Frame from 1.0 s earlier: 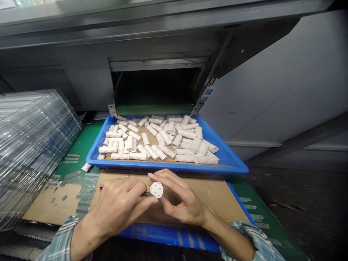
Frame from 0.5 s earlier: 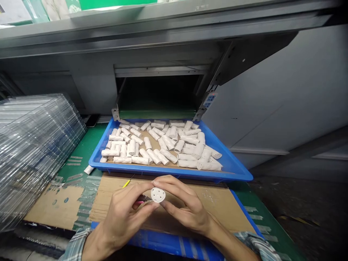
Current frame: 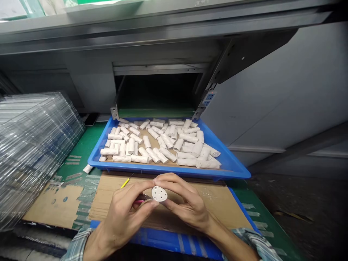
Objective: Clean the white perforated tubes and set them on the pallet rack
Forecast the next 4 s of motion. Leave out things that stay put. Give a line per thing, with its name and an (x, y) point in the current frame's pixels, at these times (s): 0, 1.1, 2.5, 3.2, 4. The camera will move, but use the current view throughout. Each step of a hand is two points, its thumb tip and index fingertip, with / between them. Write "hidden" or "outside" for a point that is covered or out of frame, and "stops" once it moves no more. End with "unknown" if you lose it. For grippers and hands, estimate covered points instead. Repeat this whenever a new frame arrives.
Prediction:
white perforated tube: (159, 194) (164, 193) (162, 193) (161, 190) (166, 185)
pink utility knife: (140, 201) (139, 197) (138, 195) (144, 193) (148, 205)
left hand: (154, 198)/(156, 186) (143, 196)/(154, 178) (148, 195)/(157, 184) (148, 192)/(153, 186) (155, 198)/(156, 197)
right hand: (161, 197)/(155, 183) (160, 194)/(158, 181) (161, 190)/(159, 181) (163, 187)/(160, 180) (170, 186)/(161, 184)

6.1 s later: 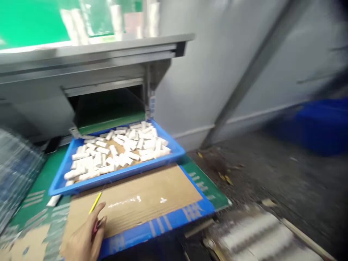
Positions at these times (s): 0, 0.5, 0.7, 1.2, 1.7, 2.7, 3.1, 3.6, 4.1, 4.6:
white perforated tube: hidden hidden (119, 139) (113, 147) (117, 174) (116, 174) (117, 175) stops
pink utility knife: (96, 228) (108, 228) (109, 227) (111, 225) (99, 184) (95, 187) (96, 189) stops
left hand: (104, 221)/(106, 206) (109, 223)/(118, 211) unknown

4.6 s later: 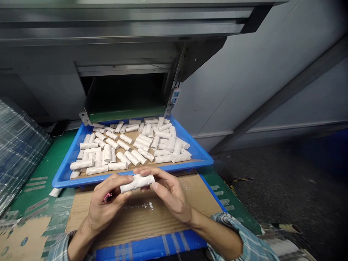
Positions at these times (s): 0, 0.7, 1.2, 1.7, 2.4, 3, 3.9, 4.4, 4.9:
white perforated tube: (137, 183) (138, 183) (139, 179) (141, 180) (140, 184) (141, 185) (137, 181) (139, 184) (132, 189)
pink utility knife: (108, 196) (108, 196) (106, 183) (101, 198) (102, 200) (117, 197) (112, 195) (114, 202) (113, 202)
left hand: (129, 190)/(132, 180) (130, 191)/(132, 179) (112, 182)/(114, 173) (134, 189)/(128, 172) (135, 191)/(129, 172) (134, 190)/(134, 178) (130, 188)/(131, 175) (132, 193)/(135, 179) (131, 196)/(128, 179)
right hand: (151, 182)/(140, 176) (152, 184)/(143, 176) (145, 184)/(143, 169) (145, 185)/(143, 169) (144, 189)/(142, 171) (146, 190)/(143, 172) (141, 187)/(140, 164) (151, 175)/(140, 166) (134, 196)/(130, 179)

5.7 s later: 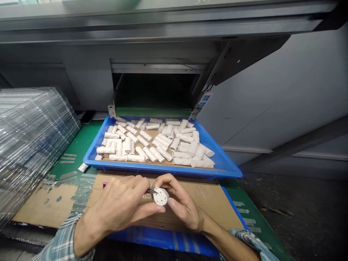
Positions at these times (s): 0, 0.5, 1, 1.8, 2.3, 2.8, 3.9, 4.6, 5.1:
white perforated tube: (160, 196) (160, 196) (159, 195) (155, 192) (156, 192) (157, 192) (157, 188) stops
pink utility knife: (130, 188) (130, 193) (129, 195) (124, 194) (126, 196) (130, 198) (132, 192) (130, 190) (128, 193)
left hand: (163, 205)/(146, 195) (161, 205)/(146, 199) (157, 201)/(145, 198) (153, 196)/(142, 198) (154, 196)/(144, 200) (156, 199)/(150, 194) (145, 191)/(155, 175) (144, 188)/(153, 178) (144, 190)/(151, 179)
right hand: (169, 197)/(156, 188) (168, 198)/(156, 188) (166, 197)/(156, 186) (157, 193)/(153, 183) (157, 192)/(157, 185) (158, 192)/(158, 186) (158, 190)/(157, 180) stops

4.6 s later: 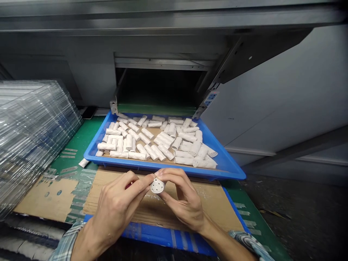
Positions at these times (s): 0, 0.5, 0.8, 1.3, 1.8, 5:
white perforated tube: (133, 133) (133, 133) (133, 133) (133, 133) (133, 133) (140, 127)
pink utility knife: (131, 187) (129, 191) (127, 192) (132, 197) (143, 207) (134, 207)
left hand: (146, 186)/(155, 176) (145, 188)/(152, 178) (147, 190)/(150, 179) (152, 192)/(154, 187) (166, 213)/(169, 190) (152, 207)/(153, 210)
right hand: (158, 188)/(158, 178) (159, 187)/(157, 178) (159, 186)/(158, 178) (163, 182)/(160, 184) (164, 187)/(170, 182) (136, 130)/(137, 123)

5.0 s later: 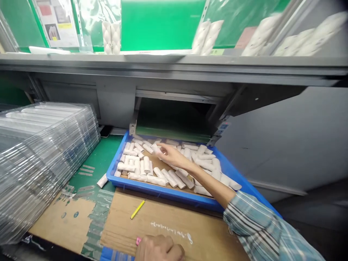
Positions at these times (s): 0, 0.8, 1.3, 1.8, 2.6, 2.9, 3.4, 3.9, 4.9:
white perforated tube: (157, 150) (191, 199) (191, 203) (194, 206) (198, 213) (198, 214) (198, 214) (198, 213) (196, 206)
pink utility knife: (155, 246) (167, 202) (163, 204) (167, 211) (172, 218) (173, 219) (173, 219) (172, 219) (166, 199)
left hand: (177, 249)/(178, 253) (189, 205)/(187, 190) (184, 205)/(182, 192) (184, 212)/(187, 198) (188, 218)/(196, 204) (190, 219)/(196, 205) (190, 219)/(196, 205) (189, 219)/(195, 205) (171, 200)/(170, 194)
right hand: (155, 153)/(155, 146) (202, 208)/(196, 189) (203, 210)/(196, 194) (216, 213)/(201, 197) (221, 216)/(204, 210) (226, 214)/(204, 211) (220, 217)/(205, 213) (221, 217)/(205, 212) (206, 213)/(201, 200)

